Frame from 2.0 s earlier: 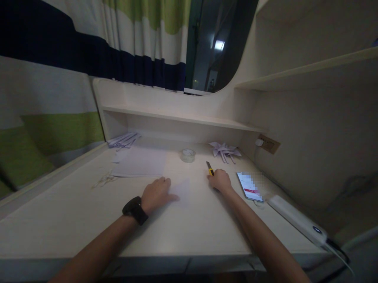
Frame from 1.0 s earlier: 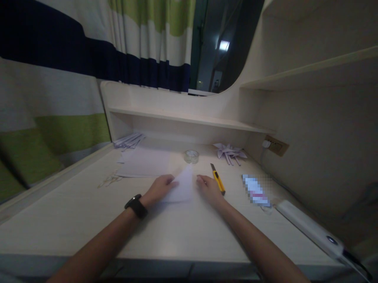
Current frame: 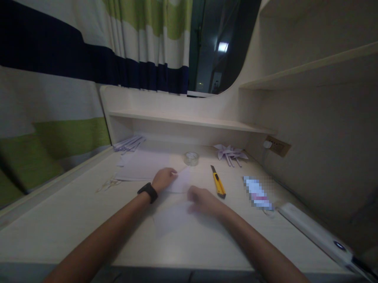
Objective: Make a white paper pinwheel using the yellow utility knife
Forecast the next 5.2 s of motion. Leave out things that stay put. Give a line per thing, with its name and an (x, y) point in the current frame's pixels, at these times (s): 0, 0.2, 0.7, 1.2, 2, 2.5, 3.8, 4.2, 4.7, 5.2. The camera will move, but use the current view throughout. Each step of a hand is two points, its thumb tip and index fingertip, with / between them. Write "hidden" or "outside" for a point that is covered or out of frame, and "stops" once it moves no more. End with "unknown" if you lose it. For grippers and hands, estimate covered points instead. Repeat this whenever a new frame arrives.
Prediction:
white paper strip: (175, 215) (178, 215) (188, 185) (189, 177) (187, 183) (190, 180) (193, 183) (190, 184) (192, 199) (191, 184)
left hand: (176, 175)/(176, 173) (180, 179)/(180, 177) (178, 167)/(183, 177) (181, 171)/(182, 171) (183, 177)/(184, 178) (189, 182)/(189, 175) (194, 193)/(191, 184) (193, 183)/(191, 182) (189, 185)/(189, 183) (185, 178)/(183, 182)
right hand: (189, 213)/(189, 199) (191, 210)/(191, 201) (200, 181)/(200, 183) (206, 180)/(206, 167) (199, 187)/(196, 182) (203, 181)/(202, 181) (201, 180)/(202, 172) (198, 180)/(197, 175) (194, 193)/(197, 199) (201, 181)/(201, 180)

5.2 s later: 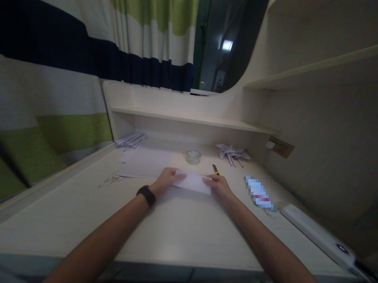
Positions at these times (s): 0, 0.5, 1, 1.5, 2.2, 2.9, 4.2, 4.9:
white paper strip: (193, 182) (193, 186) (193, 186) (194, 189) (194, 192) (194, 191) (194, 187) (194, 186)
left hand: (188, 176)/(185, 180) (188, 181)/(192, 178) (187, 181)/(192, 177) (190, 184)/(194, 180) (192, 185)/(193, 183) (191, 186)/(191, 184) (187, 180)/(190, 181) (188, 181)/(190, 179)
right hand: (204, 180)/(203, 179) (203, 182)/(200, 176) (204, 183)/(201, 177) (205, 179)/(201, 176) (198, 187)/(196, 185) (197, 188)/(196, 187) (204, 183)/(200, 181) (204, 181)/(201, 180)

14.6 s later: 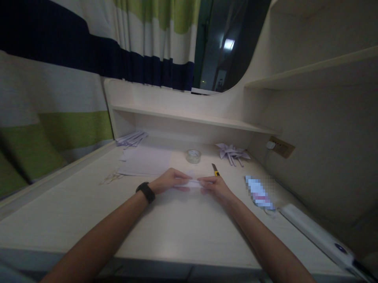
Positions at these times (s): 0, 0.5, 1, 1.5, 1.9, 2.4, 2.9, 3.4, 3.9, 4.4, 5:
white paper strip: (194, 184) (194, 183) (194, 185) (195, 185) (194, 185) (194, 186) (193, 188) (195, 186) hidden hidden (185, 152)
left hand: (189, 183)/(193, 180) (191, 182)/(194, 180) (192, 183)/(195, 184) (192, 184)/(195, 184) (192, 185)/(195, 183) (192, 186)/(194, 186) (195, 192)/(192, 194) (189, 190)/(193, 192) (192, 188)/(191, 191) (194, 188)/(195, 188) (188, 159)/(184, 159)
right hand: (201, 183)/(198, 180) (201, 184)/(199, 181) (201, 185)/(197, 181) (200, 184)/(197, 182) (200, 186)/(196, 183) (198, 187)/(194, 185) (193, 192)/(192, 190) (197, 186)/(192, 187) (199, 187)/(191, 186) (198, 187)/(191, 186) (215, 176)/(222, 178)

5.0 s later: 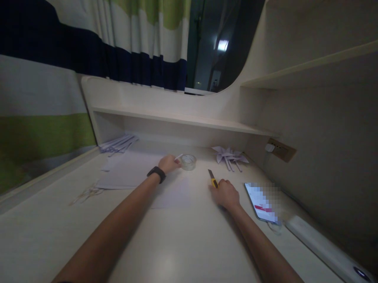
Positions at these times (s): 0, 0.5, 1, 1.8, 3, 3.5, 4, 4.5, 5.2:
yellow utility knife: (214, 182) (210, 178) (195, 179) (191, 176) (199, 175) (192, 173) (189, 170) (192, 164) (190, 155)
left hand: (182, 165)/(177, 166) (182, 164)/(178, 166) (181, 166)/(177, 167) (181, 166)/(178, 167) (185, 160)/(182, 161) stops
right hand: (211, 185)/(219, 186) (212, 183)/(217, 184) (202, 189)/(203, 186) (196, 186)/(197, 185) (204, 182)/(208, 177) (199, 181)/(203, 176) (197, 176)/(200, 173) (197, 169)/(202, 168) (188, 162)/(189, 160)

